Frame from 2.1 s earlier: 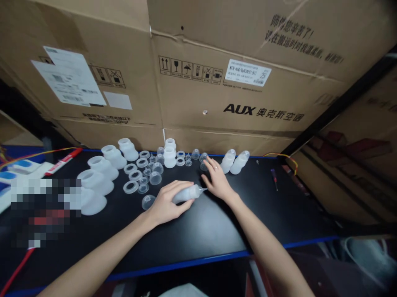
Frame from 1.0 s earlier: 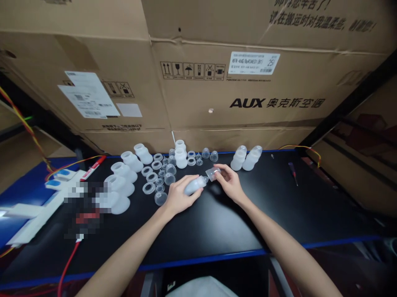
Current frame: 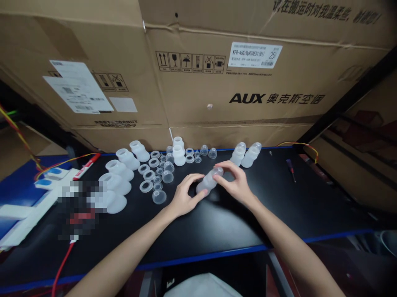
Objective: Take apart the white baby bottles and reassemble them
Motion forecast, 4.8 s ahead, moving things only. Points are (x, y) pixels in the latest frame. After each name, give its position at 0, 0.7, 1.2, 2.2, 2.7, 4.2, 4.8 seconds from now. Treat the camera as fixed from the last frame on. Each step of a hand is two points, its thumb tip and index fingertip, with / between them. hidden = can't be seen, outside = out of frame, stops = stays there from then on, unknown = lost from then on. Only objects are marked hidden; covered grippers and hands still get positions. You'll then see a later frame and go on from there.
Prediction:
white baby bottle with teat: (207, 183) (236, 163) stops
clear dome cap: (217, 172) (241, 149) (240, 155) stops
translucent screw ring: (190, 159) (190, 159) (190, 161) (202, 172) (208, 173) (214, 188) (213, 187)
clear silicone teat: (198, 158) (198, 158) (198, 158) (204, 170) (209, 173) (210, 187) (210, 185)
left hand: (205, 188)/(205, 177) (202, 187)/(202, 179) (205, 175)/(204, 162) (198, 167)/(200, 170) (203, 173)/(205, 169) (214, 201)/(210, 185) (217, 198)/(214, 181)
right hand: (214, 175)/(215, 166) (238, 156)/(243, 146) (209, 177)/(202, 170) (210, 177)/(206, 174) (210, 177)/(214, 175) (207, 188)/(204, 171) (205, 185)/(204, 174)

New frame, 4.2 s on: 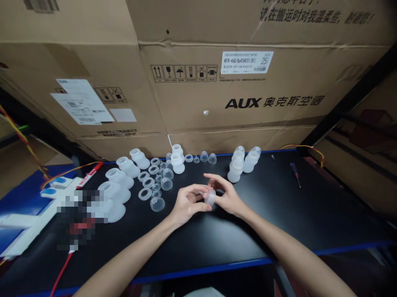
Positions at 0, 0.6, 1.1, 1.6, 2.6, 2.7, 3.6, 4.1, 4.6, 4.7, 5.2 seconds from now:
white baby bottle body: (178, 163) (178, 163) (176, 162) (204, 184) (205, 179) (207, 181) (203, 177) (201, 182) (193, 189) stops
translucent screw ring: (210, 197) (210, 195) (212, 188) (205, 180) (190, 176) (191, 176) (187, 172) (188, 174) (198, 179) stops
clear silicone teat: (208, 195) (208, 192) hidden hidden (185, 176) (185, 175) (181, 171) (182, 171) (201, 174) stops
clear dome cap: (212, 158) (212, 158) (212, 158) (212, 158) (212, 158) (212, 158) (212, 158) (212, 158) (212, 158) (212, 159) (207, 167)
left hand: (212, 210)/(208, 193) (215, 207)/(213, 188) (177, 157)/(172, 149) (208, 187)/(206, 174) (193, 180)/(188, 171) (193, 182)/(189, 172) (187, 175)/(184, 167) (186, 174)/(185, 169) (201, 184)/(196, 174) (200, 182)/(196, 173) (203, 185)/(196, 177)
right hand: (204, 196)/(202, 178) (203, 193)/(203, 181) (204, 188)/(202, 180) (200, 196)/(204, 178) (209, 186)/(208, 177) (211, 175)/(205, 183) (209, 188)/(212, 171) (210, 179)/(200, 189) (209, 178)/(204, 168) (209, 172)/(206, 159) (212, 167)/(211, 163)

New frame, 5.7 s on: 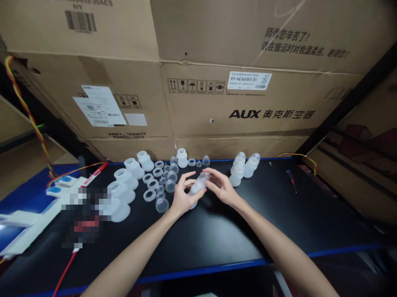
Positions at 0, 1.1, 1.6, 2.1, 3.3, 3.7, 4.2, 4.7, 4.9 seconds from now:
white baby bottle body: (196, 189) (216, 174) (227, 164) stops
translucent screw ring: (202, 181) (219, 167) (229, 158) stops
clear dome cap: (205, 177) (220, 164) (230, 155) stops
translucent screw ring: (192, 162) (192, 162) (192, 162) (192, 162) (192, 162) (192, 171) (193, 183) (195, 181) (198, 184)
clear silicone teat: (199, 163) (199, 163) (199, 163) (199, 163) (199, 163) (200, 169) (206, 170) (212, 178) (212, 181)
left hand: (206, 190)/(197, 175) (204, 191)/(205, 186) (201, 194)/(205, 186) (203, 190)/(205, 183) (199, 178)/(199, 167) (199, 177)/(199, 168) (195, 184)/(196, 178) (196, 183)/(193, 176) (198, 184)/(196, 178)
right hand: (205, 182)/(202, 172) (218, 168)/(219, 152) (198, 189)/(194, 179) (205, 178)/(203, 171) (201, 171)/(201, 161) (202, 171)/(200, 166) (205, 172)/(204, 164) (210, 177)/(208, 174) (210, 180)/(215, 165)

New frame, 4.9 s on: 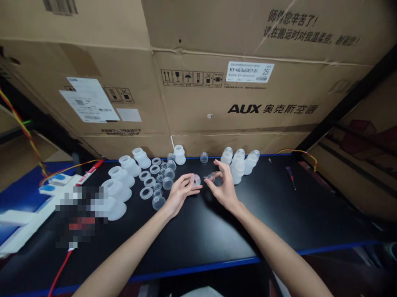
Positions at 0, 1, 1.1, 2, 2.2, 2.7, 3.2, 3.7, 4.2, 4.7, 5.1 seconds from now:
white baby bottle body: (179, 154) (179, 154) (179, 154) (179, 154) (179, 154) (179, 154) (179, 154) (199, 173) (196, 187) stops
translucent screw ring: (195, 181) (197, 181) (197, 182) (202, 188) (200, 185) (198, 186) (207, 180) (220, 171) (204, 183) stops
clear silicone teat: (210, 177) (199, 181) (199, 182) (202, 186) (200, 183) (198, 180) (205, 178) (223, 169) (209, 180) (211, 175) (211, 180)
left hand: (195, 180)/(194, 174) (198, 184)/(197, 176) (200, 187)/(197, 178) (207, 196)/(203, 182) (205, 192)/(201, 180) (203, 190)/(199, 184) (188, 156)/(179, 146) (201, 176)/(201, 165) (206, 191)/(198, 183) (205, 187)/(203, 180) (204, 187)/(204, 182)
right hand: (208, 176)/(213, 160) (202, 190)/(208, 166) (203, 190)/(213, 164) (204, 186)/(206, 165) (202, 182)/(203, 171) (203, 182)/(197, 182) (207, 173)/(204, 176) (217, 169)/(216, 166) (208, 185)/(202, 177) (213, 183)/(209, 168) (210, 180)/(210, 178)

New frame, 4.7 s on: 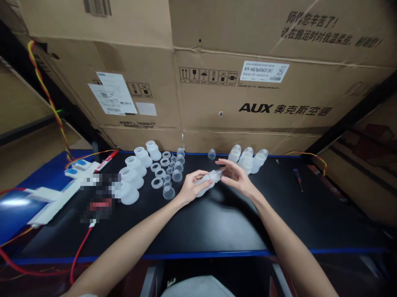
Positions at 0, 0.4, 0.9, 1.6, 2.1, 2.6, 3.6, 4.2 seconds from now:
white baby bottle body: (205, 183) (204, 184) (204, 184) (200, 176) (201, 176) (202, 178) (200, 180) (206, 181)
translucent screw ring: (215, 176) (215, 178) (215, 180) (204, 165) (207, 168) (208, 171) (206, 172) (215, 176)
clear silicone teat: (221, 171) (220, 176) (220, 179) (206, 160) (210, 163) (212, 167) hidden hidden
clear dome cap: (212, 154) (212, 154) (212, 154) (211, 155) (220, 161) (212, 167) (211, 169) (219, 174)
left hand: (214, 182)/(211, 177) (213, 182)/(211, 178) (213, 185)/(212, 179) (201, 168)/(201, 165) (204, 170)/(203, 167) (204, 174)/(204, 171) (203, 174)/(202, 170) (210, 187)/(209, 173)
right hand: (222, 178)/(218, 165) (219, 176)/(218, 174) (213, 183)/(213, 177) (210, 158)/(211, 150) (220, 161)/(225, 158) (212, 172)/(215, 164) (209, 172)/(207, 165) (216, 168)/(215, 166)

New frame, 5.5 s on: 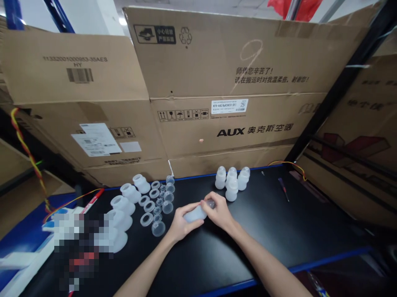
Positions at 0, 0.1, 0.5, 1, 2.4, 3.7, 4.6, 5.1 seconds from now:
white baby bottle with teat: (232, 190) (232, 190) (232, 190) (232, 190) (252, 176) (250, 181) stops
clear dome cap: (233, 181) (233, 181) (233, 181) (233, 181) (253, 167) (251, 171) stops
white baby bottle body: (220, 179) (220, 179) (220, 179) (220, 179) (237, 171) stops
white baby bottle body: (195, 214) (193, 217) (195, 224) (200, 210) (239, 176) (240, 179) stops
clear dome cap: (210, 204) (209, 209) (211, 214) (203, 201) (239, 165) hidden hidden hidden
capped white baby bottle: (232, 173) (232, 173) (232, 173) (232, 173) (247, 162) (243, 164) stops
capped white baby bottle: (243, 178) (243, 178) (243, 178) (243, 178) (256, 170) (254, 176) stops
white baby bottle body: (114, 240) (114, 240) (114, 240) (114, 240) (114, 240) (114, 240) (161, 225) (199, 194)
clear dome cap: (158, 229) (158, 229) (158, 229) (158, 229) (158, 229) (158, 229) (184, 212) (214, 193)
clear dome cap: (167, 207) (167, 207) (167, 207) (167, 207) (167, 207) (167, 207) (178, 202) (211, 190)
left hand: (203, 222)/(202, 205) (200, 226)/(203, 206) (203, 229)/(207, 219) (205, 215)/(200, 205) (249, 190)/(235, 165) (210, 259)/(215, 250) (160, 232)/(160, 219) (201, 200)/(198, 183)
right hand: (202, 201)/(204, 204) (202, 207)/(202, 209) (203, 210)/(204, 214) (222, 196)/(221, 184) (243, 188)/(254, 163) (162, 239)/(155, 215) (183, 223)/(177, 206) (211, 198)/(211, 188)

